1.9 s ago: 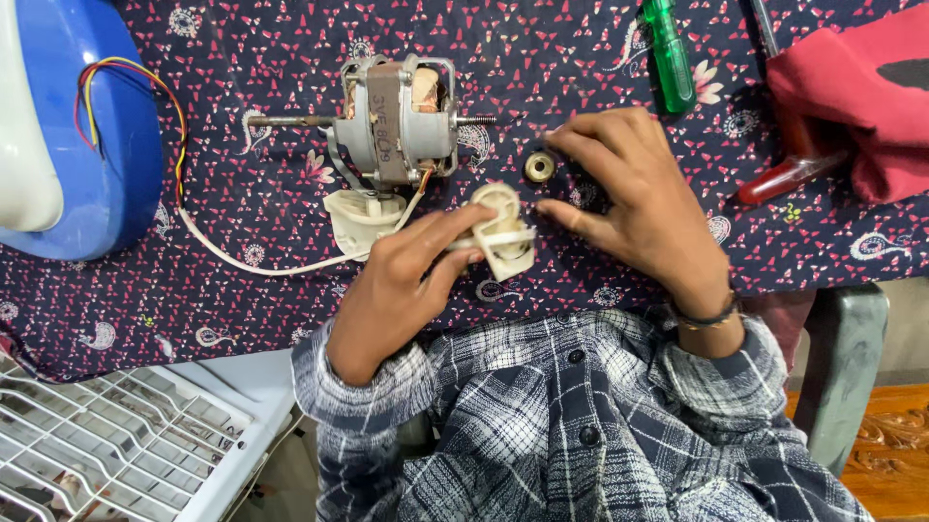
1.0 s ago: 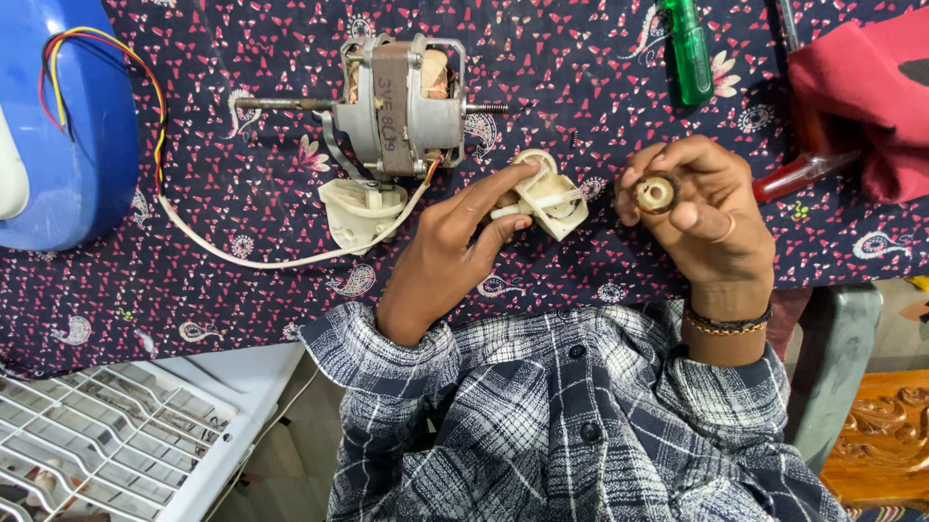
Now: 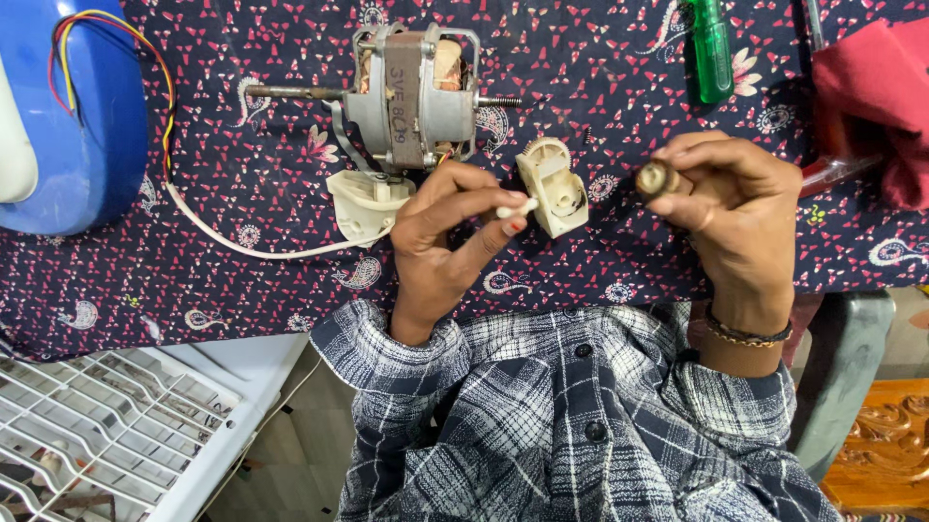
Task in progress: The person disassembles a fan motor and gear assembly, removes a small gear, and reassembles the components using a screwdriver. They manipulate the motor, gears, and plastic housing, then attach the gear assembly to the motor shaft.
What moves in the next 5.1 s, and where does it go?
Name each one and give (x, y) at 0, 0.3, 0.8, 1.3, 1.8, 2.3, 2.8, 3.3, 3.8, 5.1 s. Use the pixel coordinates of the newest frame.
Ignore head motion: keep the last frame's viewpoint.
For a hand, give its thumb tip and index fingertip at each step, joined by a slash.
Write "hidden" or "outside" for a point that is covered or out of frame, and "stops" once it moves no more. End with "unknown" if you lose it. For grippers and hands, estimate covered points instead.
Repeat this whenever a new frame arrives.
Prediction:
small dark-rimmed gear: (656, 180) (709, 227) (755, 237) (716, 202) (678, 219) (664, 227) (654, 220) (649, 162) (636, 164) (646, 199)
white plastic shaft: (515, 209) (570, 189) (656, 241) (688, 204) (658, 218) (645, 227) (629, 219) (609, 188) hidden (598, 193)
left hand: (527, 217)/(520, 189) (584, 209)/(583, 168) (679, 266)/(672, 217) (657, 224)/(680, 191) (621, 229)/(649, 208) (606, 237)/(634, 217) (603, 216)/(621, 200) (625, 196)/(624, 170) (629, 171)/(623, 164) (592, 206)/(602, 179)
right hand: (657, 206)/(675, 168) (726, 249)/(731, 210) (781, 254)/(756, 219) (764, 211)/(723, 201) (692, 232)/(701, 201) (683, 233)/(690, 200) (667, 228)/(678, 194) (645, 179)/(684, 109) (652, 185)/(692, 120) (647, 246)/(703, 154)

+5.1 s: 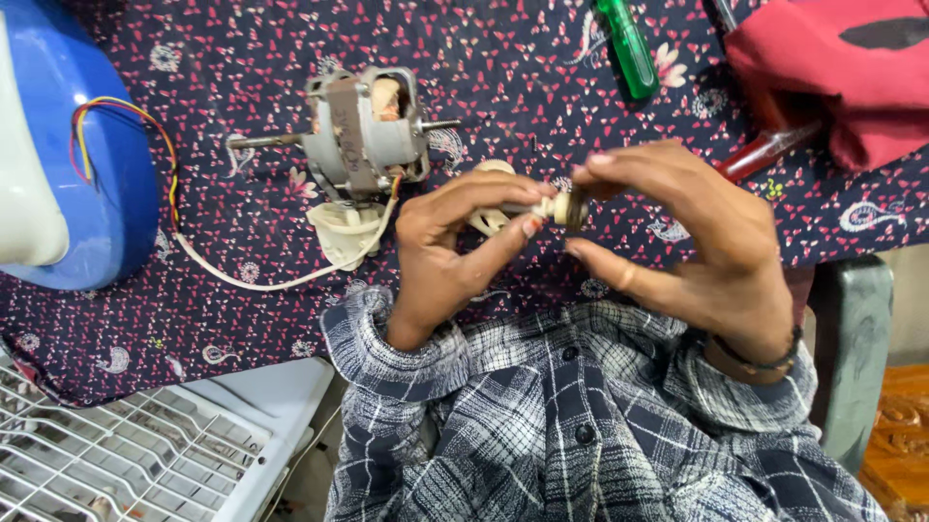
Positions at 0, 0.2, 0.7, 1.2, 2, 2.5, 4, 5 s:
small dark-rimmed gear: (573, 209) (575, 235) (575, 247) (571, 258) (560, 170) hidden (604, 164) (579, 127)
white plastic shaft: (534, 207) (536, 227) (528, 249) (539, 267) (547, 182) hidden (603, 166) (577, 127)
green-handled screwdriver: (624, 39) (624, 39) (624, 39) (624, 39) (624, 39) (624, 39) (624, 39) (653, 50)
left hand: (532, 220)/(535, 194) (537, 243)/(544, 211) (533, 260)/(533, 235) (505, 305)/(523, 267) (542, 199)/(540, 184) (585, 145)/(575, 133) (576, 180)/(587, 139) (560, 137)/(564, 112)
right hand: (580, 252)/(605, 164) (578, 268)/(600, 187) (592, 261)/(602, 220) (595, 265)/(606, 235) (580, 171)/(575, 155) (634, 152)/(637, 137) (597, 191)/(618, 134) (649, 94)/(682, 55)

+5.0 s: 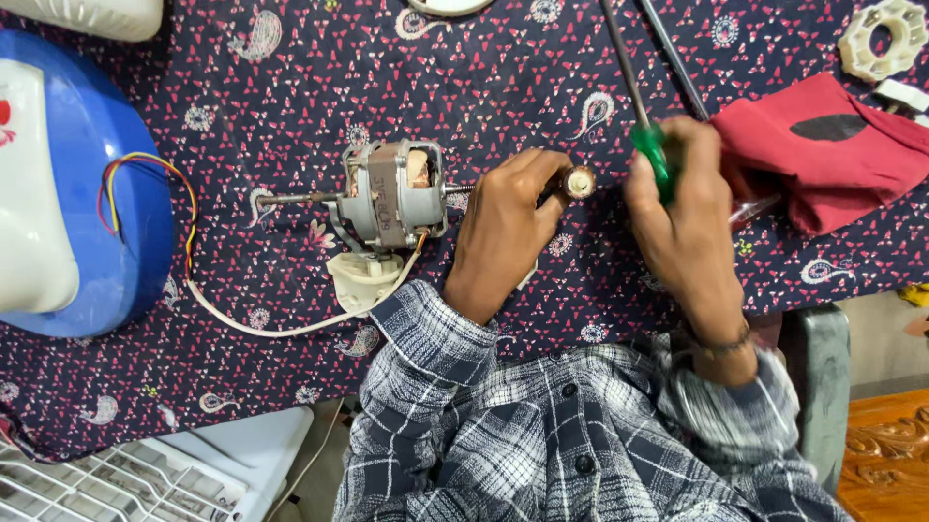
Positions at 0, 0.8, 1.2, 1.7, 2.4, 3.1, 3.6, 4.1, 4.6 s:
small dark-rimmed gear: (579, 183) (580, 185) (577, 188) (580, 187) (601, 236) (565, 240) (579, 240) stops
white plastic shaft: (578, 183) (573, 184) (570, 187) (567, 184) (552, 151) (564, 138) (570, 144) stops
green-handled screwdriver: (643, 128) (644, 203) (647, 177) (596, 187) stops
left hand: (563, 190)/(566, 170) (563, 187)/(560, 172) (564, 193)/(556, 177) (565, 193)/(562, 170) (563, 162)/(556, 150) (575, 147)/(567, 141) (585, 152)/(574, 147) stops
right hand: (638, 159)/(662, 129) (633, 239)/(645, 210) (637, 199)/(660, 174) (565, 209)/(588, 165) (607, 251)/(609, 217) (563, 255)/(581, 231) (589, 246)/(601, 231) stops

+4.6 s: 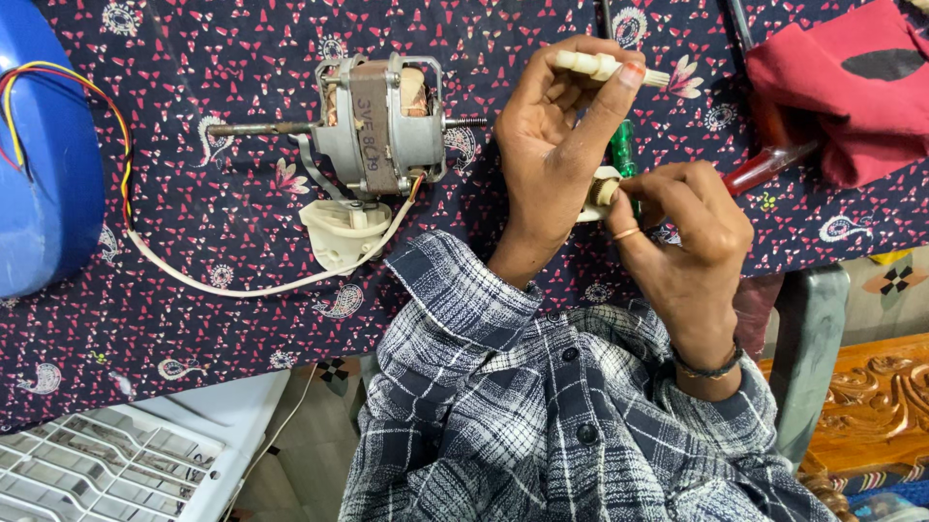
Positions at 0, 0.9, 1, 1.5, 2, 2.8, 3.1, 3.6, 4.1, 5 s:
small dark-rimmed gear: (607, 191) (613, 179) (610, 182) (615, 181) (619, 170) hidden hidden (623, 168) (608, 157) (608, 157)
white plastic shaft: (608, 68) (622, 77) (620, 73) (620, 69) (611, 68) (611, 94) (613, 91) (595, 90) (547, 81) (626, 279)
left hand: (630, 81)/(613, 76) (639, 89)/(625, 86) (637, 88)/(621, 86) (636, 82)/(616, 81) (628, 77)/(615, 68) (630, 99)/(608, 81) (633, 98)/(611, 83) (613, 99)/(590, 87) (567, 113)/(555, 78) (622, 313)/(629, 209)
right hand: (614, 198)/(627, 185) (613, 181)/(635, 191) (616, 187)/(629, 190) (599, 193)/(624, 177) (586, 185)/(620, 176) (597, 188)/(623, 180) (601, 186)/(627, 175) (596, 192)/(631, 163) (770, 152)/(773, 130) (640, 306)/(641, 249)

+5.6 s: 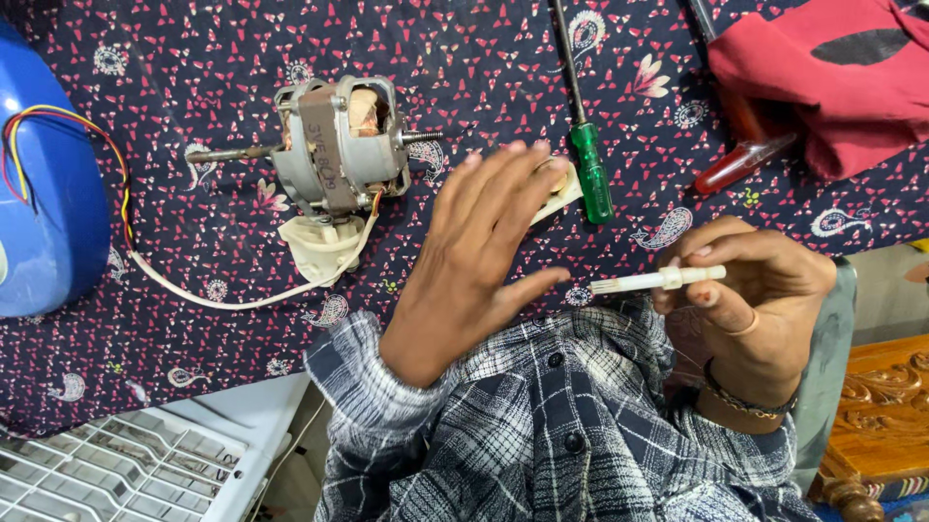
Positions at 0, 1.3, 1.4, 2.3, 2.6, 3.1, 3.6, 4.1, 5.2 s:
cream plastic gearbox housing: (557, 190) (527, 197) (526, 197) (519, 206) stops
small dark-rimmed gear: (559, 175) (540, 176) (539, 177) (533, 185) (535, 188) (535, 181) (536, 185) stops
white plastic shaft: (658, 280) (633, 219) (644, 225) (578, 208) (568, 204) (555, 201) (551, 198) (540, 198) (561, 213)
left hand: (565, 284)/(556, 162) (530, 214)/(517, 164) (530, 211)/(516, 161) (525, 222)/(513, 170) (524, 222)/(512, 170) (527, 215)/(519, 155) (523, 205)/(520, 155) (518, 208)/(520, 157) (535, 218)/(527, 153)
right hand: (701, 290)/(699, 270) (652, 232)/(666, 214) (679, 239)/(673, 220) (580, 214)/(592, 202) (560, 209)/(575, 199) (561, 213)/(563, 187) (557, 210)/(561, 192) (580, 216)/(536, 189) (558, 226)/(563, 197)

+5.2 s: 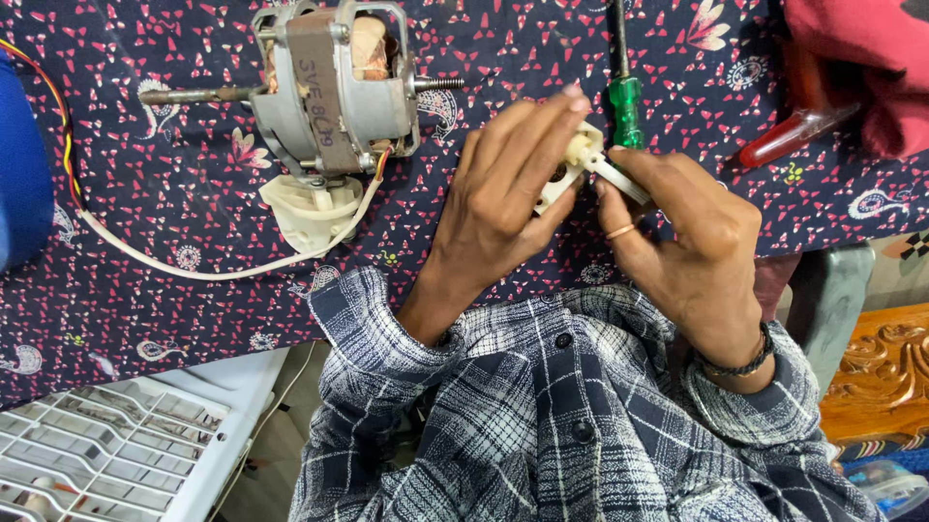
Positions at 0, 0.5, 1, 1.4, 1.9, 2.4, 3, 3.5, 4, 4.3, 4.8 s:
cream plastic gearbox housing: (566, 168) (576, 168) (565, 160) (567, 155) (559, 146) (570, 152) (546, 160) (545, 168) (570, 169) (562, 180) (564, 179)
small dark-rimmed gear: (581, 149) (586, 160) hidden hidden hidden (580, 146) (557, 149) (568, 156) (587, 161) (582, 166) (581, 170)
white plastic shaft: (613, 175) (609, 181) (601, 187) (594, 174) (595, 176) (657, 212) (630, 232) (596, 186) (602, 182) (598, 182) (590, 186)
left hand: (572, 183)/(578, 101) (572, 183)/(584, 114) (572, 180)/(593, 119) (574, 182)/(597, 121) (576, 170)/(613, 116) (567, 167)/(605, 105) (561, 170)/(588, 117) (559, 178)/(594, 121) (573, 183)/(593, 125) (569, 196)/(594, 120) (565, 203)/(588, 131)
right hand: (607, 191)/(617, 156) (600, 194)/(610, 178) (595, 199)/(603, 181) (597, 188)/(599, 177) (603, 189)/(603, 183) (686, 197)/(703, 180) (624, 236)/(635, 212) (581, 197)/(597, 171) (593, 202)/(617, 170) (593, 196)/(605, 190) (590, 193)/(599, 175)

